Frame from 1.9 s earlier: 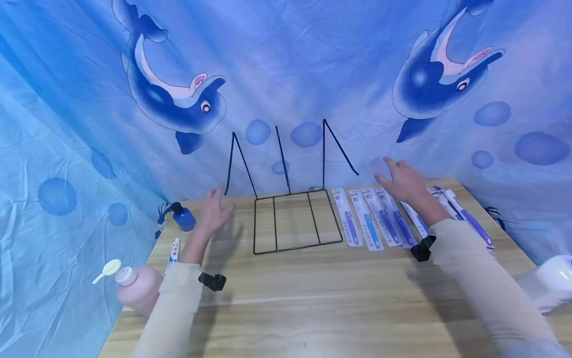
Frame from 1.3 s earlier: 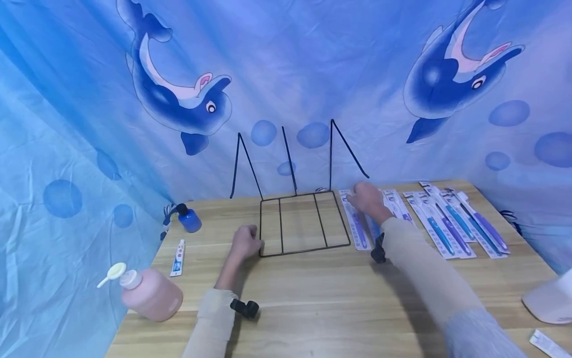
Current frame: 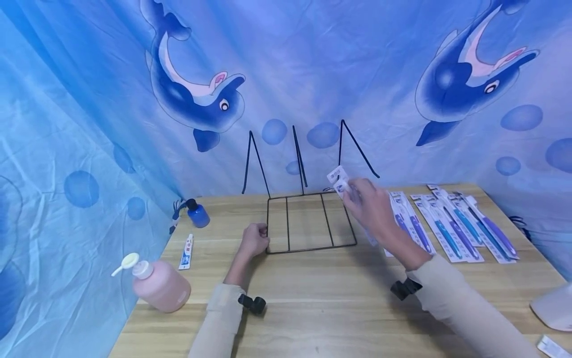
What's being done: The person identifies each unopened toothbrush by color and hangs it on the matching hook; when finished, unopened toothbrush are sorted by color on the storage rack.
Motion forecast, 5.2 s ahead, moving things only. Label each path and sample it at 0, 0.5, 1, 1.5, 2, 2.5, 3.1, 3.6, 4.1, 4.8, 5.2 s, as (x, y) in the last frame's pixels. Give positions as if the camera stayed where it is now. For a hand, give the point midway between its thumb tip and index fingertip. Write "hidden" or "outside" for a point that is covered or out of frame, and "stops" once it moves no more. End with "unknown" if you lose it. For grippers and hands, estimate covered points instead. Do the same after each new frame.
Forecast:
packaged purple toothbrush: (352, 206) (337, 210) (319, 201) (300, 167) (299, 160) stops
packaged blue toothbrush: (385, 242) (385, 242) (385, 242) (385, 242) (385, 242) (385, 242) (385, 242) (378, 221) (381, 214) (415, 192) (426, 199)
right hand: (342, 189) (324, 200) (308, 189) (294, 150) (292, 144) (309, 154) (374, 185) (374, 207) (374, 192) (398, 164) (406, 171)

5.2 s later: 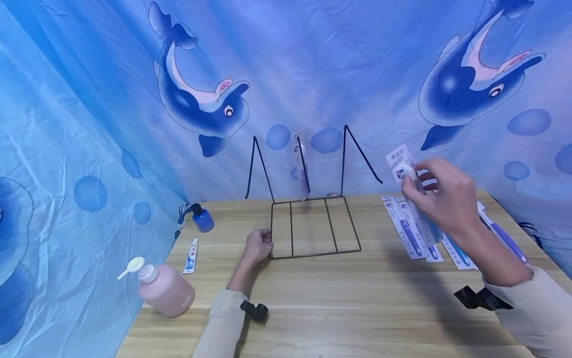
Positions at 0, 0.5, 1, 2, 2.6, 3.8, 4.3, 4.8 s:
packaged blue toothbrush: (414, 197) (407, 209) (392, 211) (352, 160) (350, 159) stops
packaged purple toothbrush: (404, 229) (404, 229) (404, 229) (404, 229) (404, 229) (399, 219) (403, 196) (418, 179)
right hand: (408, 175) (400, 195) (383, 194) (352, 147) (352, 152) (393, 202) (399, 170) (408, 151)

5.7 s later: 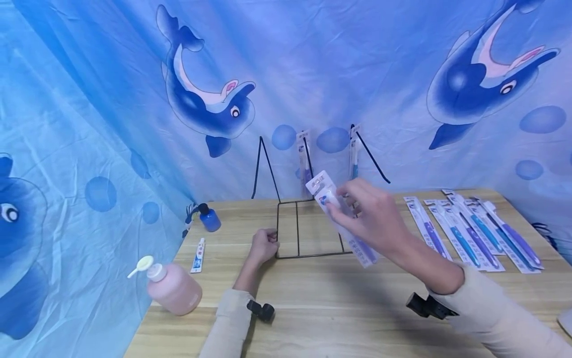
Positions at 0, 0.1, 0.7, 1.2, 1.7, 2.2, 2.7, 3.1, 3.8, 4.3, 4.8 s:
packaged purple toothbrush: (342, 219) (340, 220) (318, 195) (309, 168) stops
packaged purple toothbrush: (428, 229) (428, 229) (428, 229) (428, 229) (428, 229) (428, 229) (426, 228) (426, 225) (429, 198) (416, 189) (347, 219)
right hand: (330, 204) (326, 206) (313, 184) (304, 156) (305, 158) (362, 193) (420, 209) (420, 208) (423, 172) (410, 163) (338, 204)

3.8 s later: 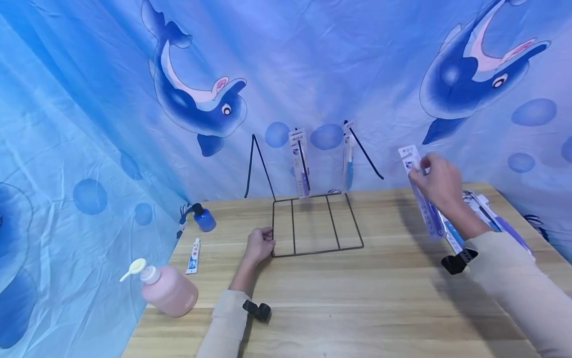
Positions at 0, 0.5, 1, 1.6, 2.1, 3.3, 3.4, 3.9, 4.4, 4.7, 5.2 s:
packaged purple toothbrush: (423, 194) (408, 186) (340, 217) (321, 208) (305, 176) stops
packaged blue toothbrush: (451, 236) (451, 236) (451, 236) (451, 236) (451, 236) (451, 236) (451, 236) (440, 222) (442, 209) (437, 194) (417, 208)
right hand: (416, 168) (402, 159) (331, 202) (311, 197) (300, 167) (429, 198) (432, 203) (436, 207) (429, 183) (427, 169) (410, 188)

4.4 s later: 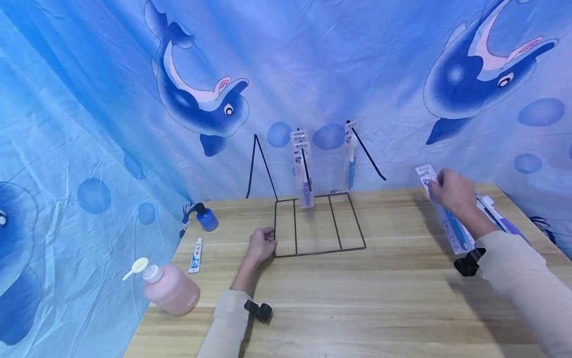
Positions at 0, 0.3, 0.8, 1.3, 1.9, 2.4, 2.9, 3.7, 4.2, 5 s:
packaged blue toothbrush: (444, 211) (438, 195) (417, 211) (401, 220) (359, 170) (355, 160) stops
packaged purple toothbrush: (466, 230) (466, 230) (466, 230) (466, 230) (466, 230) (466, 230) (460, 226) (456, 223) (455, 221) (434, 187)
right hand: (433, 184) (430, 170) (413, 189) (395, 200) (361, 157) (354, 148) (394, 159) (448, 211) (450, 199) (425, 157)

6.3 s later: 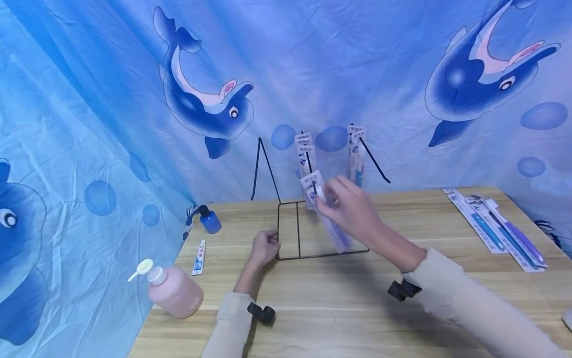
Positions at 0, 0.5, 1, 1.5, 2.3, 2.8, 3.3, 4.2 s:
packaged purple toothbrush: (326, 212) (312, 183) stops
packaged blue toothbrush: (477, 222) (477, 222) (477, 222) (477, 222) (472, 217) (469, 212) (466, 195) (412, 205)
right hand: (317, 200) (304, 171) (309, 171) (386, 186) (461, 205) (460, 199) (455, 167) (409, 191)

